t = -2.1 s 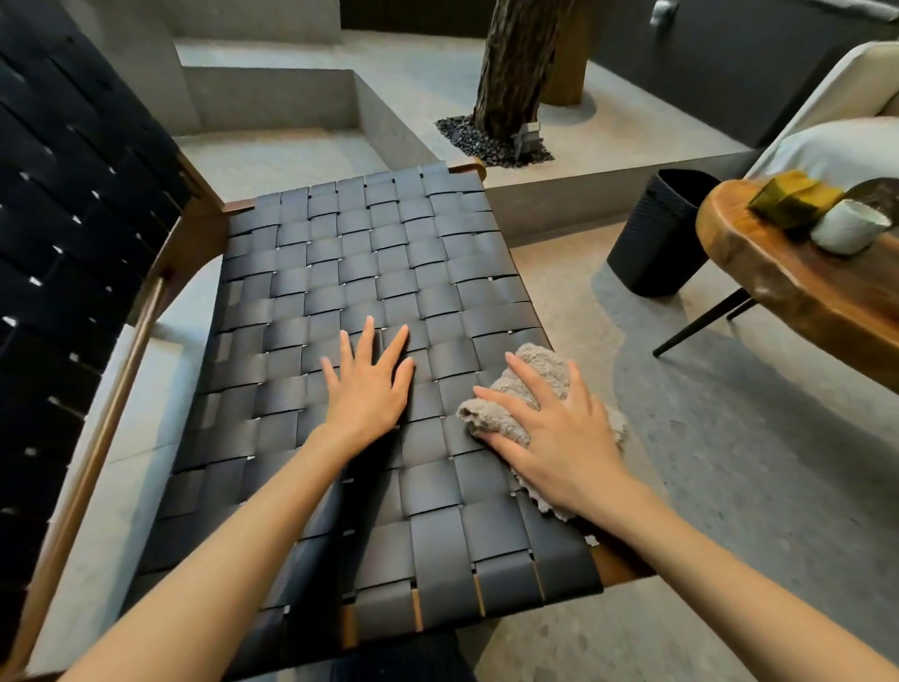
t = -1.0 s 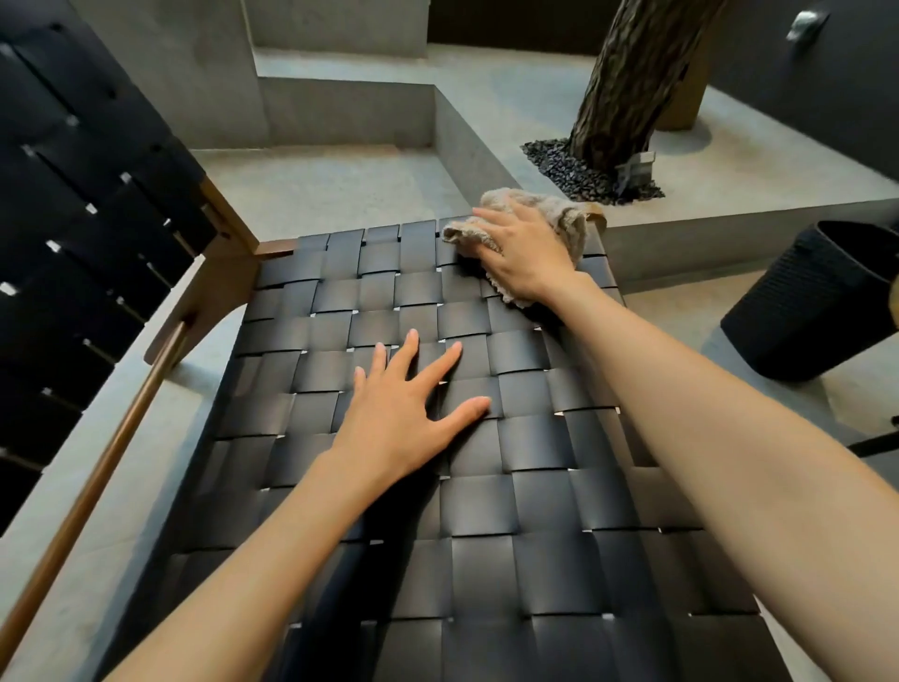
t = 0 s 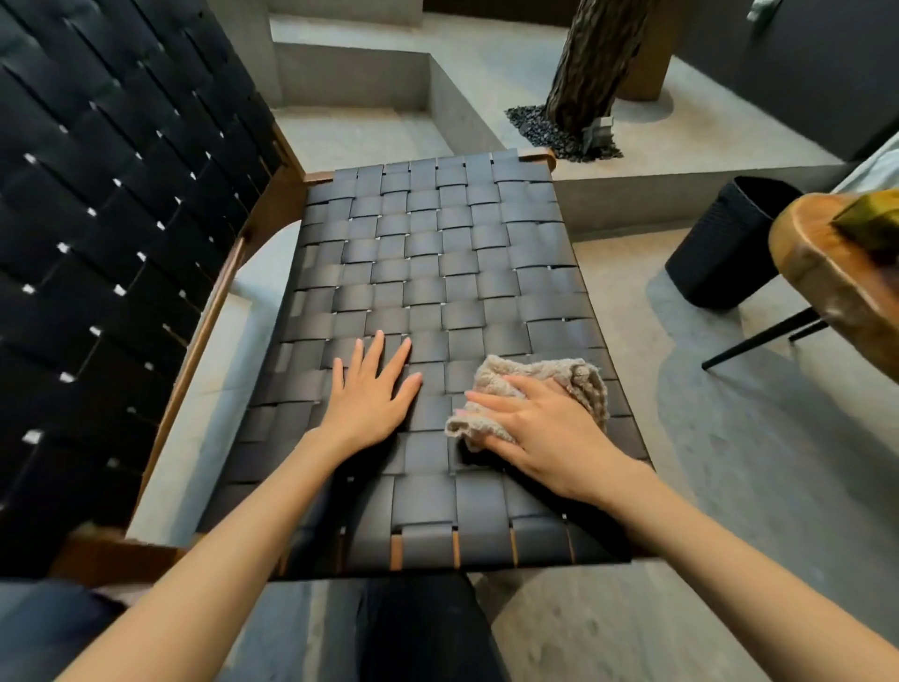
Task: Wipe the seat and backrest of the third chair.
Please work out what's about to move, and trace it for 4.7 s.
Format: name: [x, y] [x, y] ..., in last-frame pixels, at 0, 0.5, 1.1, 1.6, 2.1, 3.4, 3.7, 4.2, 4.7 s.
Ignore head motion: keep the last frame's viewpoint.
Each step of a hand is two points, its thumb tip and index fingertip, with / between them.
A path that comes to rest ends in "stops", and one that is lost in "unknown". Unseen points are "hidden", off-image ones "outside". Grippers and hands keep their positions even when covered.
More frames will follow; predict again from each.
gray fluffy cleaning cloth: [531, 401] [519, 474] [476, 370] [470, 217] [425, 184] [357, 182] [440, 176] [421, 239] [422, 367]
left hand: [414, 375]/[404, 338] [402, 400]/[398, 363] [389, 360]/[385, 326] [401, 267]/[396, 240] [391, 248]/[382, 223] [371, 255]/[365, 228] [367, 257]/[362, 231] [333, 306]/[328, 278] [318, 388]/[320, 352]
right hand: [474, 432]/[455, 400] [471, 508]/[471, 420] [429, 357]/[429, 320] [443, 202]/[444, 179] [393, 170]/[388, 157] [329, 195]/[322, 180] [411, 184]/[407, 169] [387, 253]/[380, 236] [377, 390]/[359, 368]

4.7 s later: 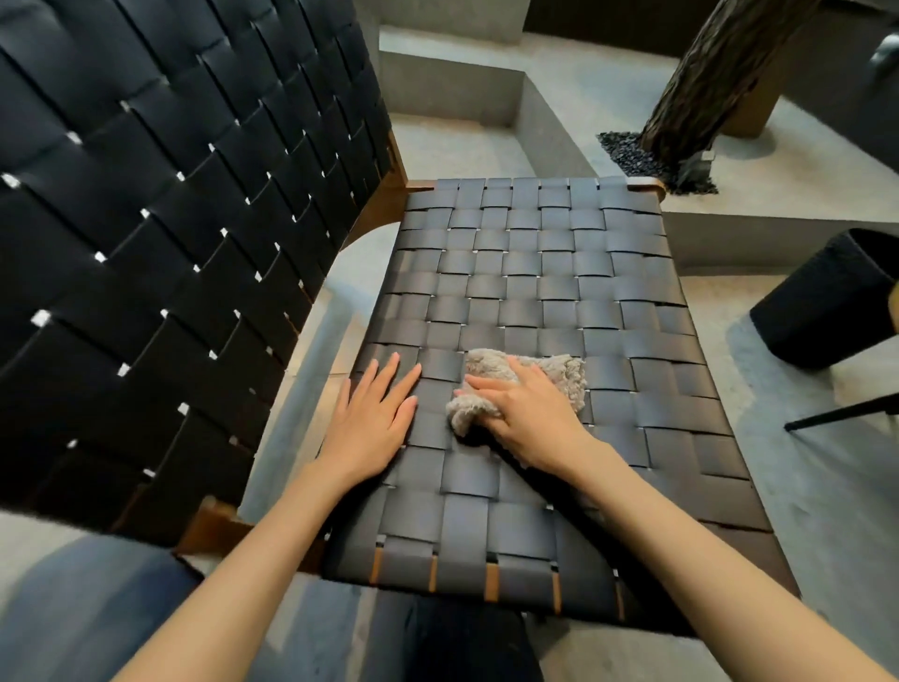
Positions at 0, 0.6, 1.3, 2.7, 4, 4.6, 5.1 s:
gray fluffy cleaning cloth: [520, 391] [476, 461] [493, 249] [432, 369] [441, 245] [445, 218] [588, 227]
left hand: [411, 395]/[415, 359] [378, 411]/[377, 376] [426, 300]/[420, 273] [361, 400]/[356, 372] [396, 321]/[387, 297] [408, 304]/[396, 280] [451, 309]/[448, 280]
right hand: [472, 407]/[454, 381] [433, 496]/[404, 463] [466, 260]/[453, 236] [397, 393]/[371, 374] [407, 255]/[395, 236] [407, 225]/[400, 207] [549, 233]/[554, 208]

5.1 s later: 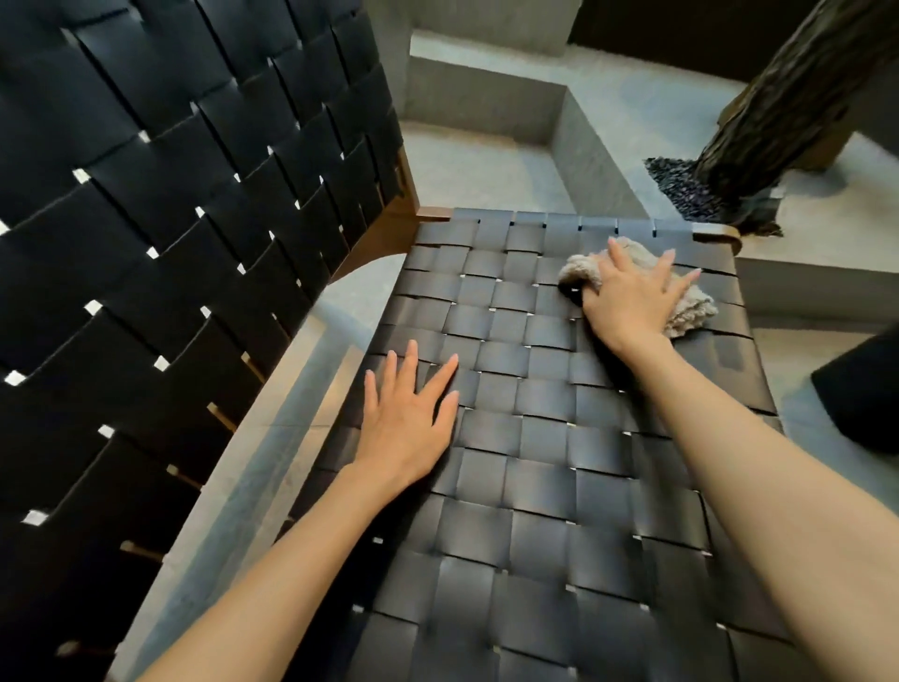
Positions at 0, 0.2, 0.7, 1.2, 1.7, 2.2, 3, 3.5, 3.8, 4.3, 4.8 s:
gray fluffy cleaning cloth: [639, 287] [711, 301] [486, 289] [563, 309] [703, 368] [429, 327] [718, 403] [419, 388] [446, 390] [714, 474] [467, 467]
left hand: [452, 388]/[452, 347] [468, 385]/[467, 345] [451, 393]/[433, 343] [449, 393]/[416, 344] [438, 417]/[424, 368] [411, 435]/[379, 380] [459, 497]/[429, 431] [413, 533]/[395, 461] [412, 535]/[394, 464] [424, 544]/[400, 479] [356, 594]/[359, 521]
right hand: [588, 291]/[596, 257] [662, 294]/[679, 267] [449, 295]/[441, 266] [519, 315]/[512, 289] [648, 360]/[643, 327] [387, 339]/[373, 320] [664, 407]/[666, 369] [372, 404]/[358, 377] [394, 409]/[387, 378] [655, 482]/[653, 438] [410, 487]/[393, 452]

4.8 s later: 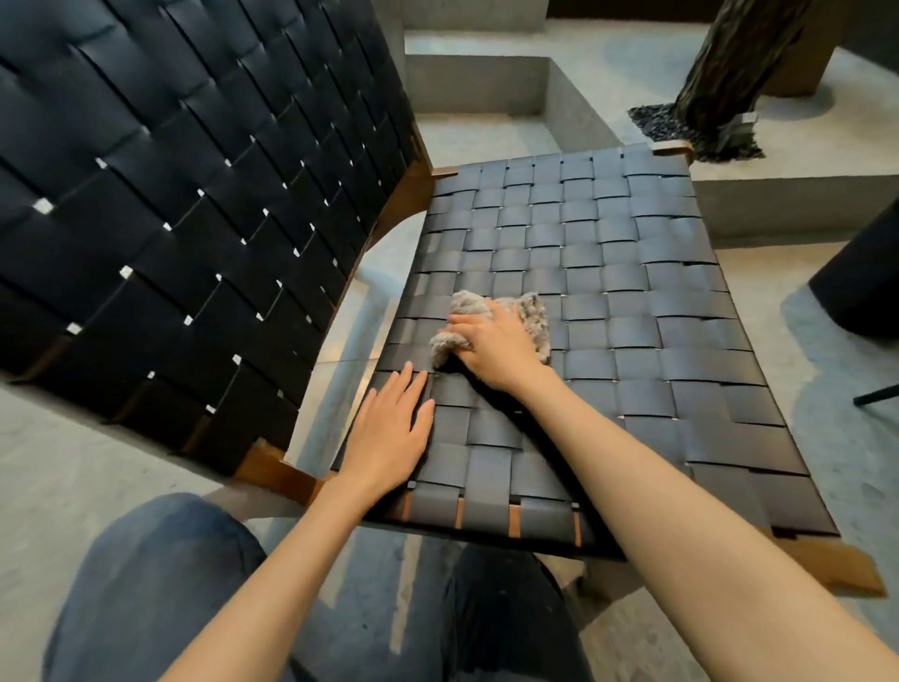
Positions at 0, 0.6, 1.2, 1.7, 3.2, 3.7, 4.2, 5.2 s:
gray fluffy cleaning cloth: [492, 325] [521, 325] [665, 359] [424, 359] [503, 424] [678, 439] [706, 440] [442, 365]
left hand: [428, 396]/[423, 361] [425, 401]/[408, 366] [449, 413]/[438, 375] [402, 431]/[378, 383] [410, 461]/[402, 418] [473, 448]/[475, 414] [495, 455]/[491, 419] [409, 317]/[400, 256]
right hand: [454, 340]/[439, 324] [475, 346]/[470, 327] [610, 372]/[604, 346] [385, 379]/[364, 365] [454, 447]/[424, 422] [619, 458]/[608, 424] [635, 457]/[627, 426] [468, 278]/[451, 240]

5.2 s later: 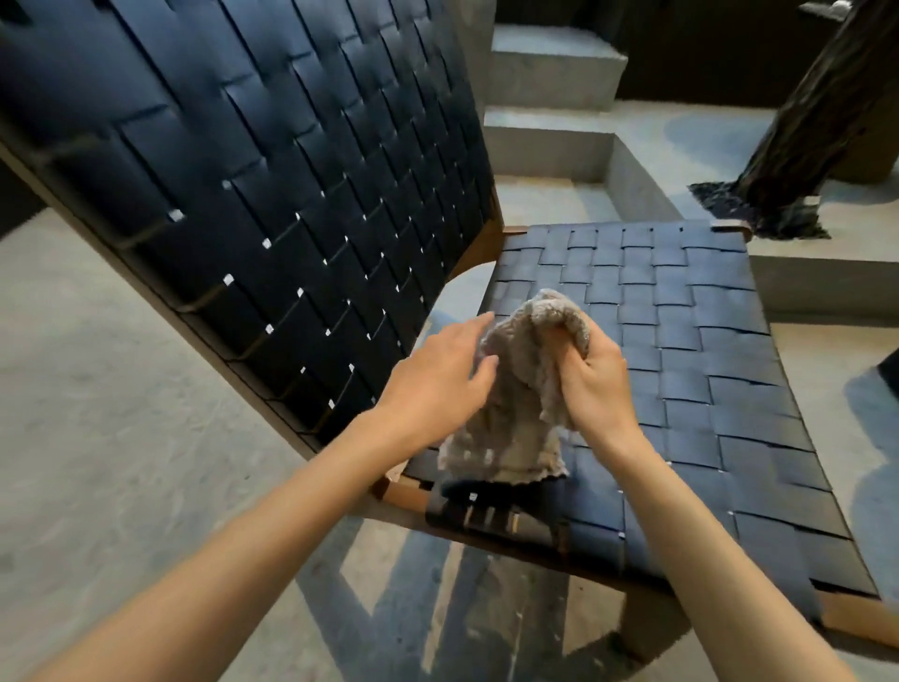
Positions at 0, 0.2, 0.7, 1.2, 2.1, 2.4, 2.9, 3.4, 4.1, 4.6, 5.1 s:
gray fluffy cleaning cloth: [518, 391] [527, 248] hidden outside outside outside outside outside outside outside outside
left hand: [497, 349]/[492, 301] [506, 239]/[497, 177] outside outside outside outside outside outside outside outside outside
right hand: [547, 324]/[536, 293] [535, 189]/[522, 163] unknown

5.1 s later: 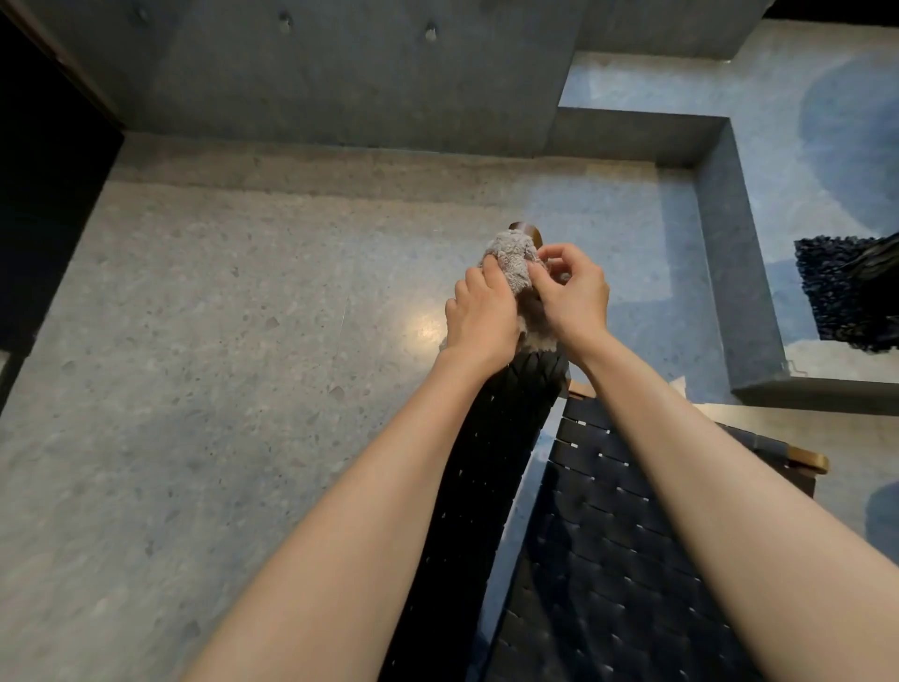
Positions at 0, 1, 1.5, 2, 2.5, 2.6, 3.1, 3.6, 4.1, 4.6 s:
gray fluffy cleaning cloth: [514, 278] outside outside outside outside outside outside outside outside outside
left hand: [504, 307]/[481, 251] outside/[311, 660] outside outside outside outside outside outside outside outside
right hand: [529, 261]/[532, 258] outside/[333, 681] outside outside outside outside outside outside outside outside

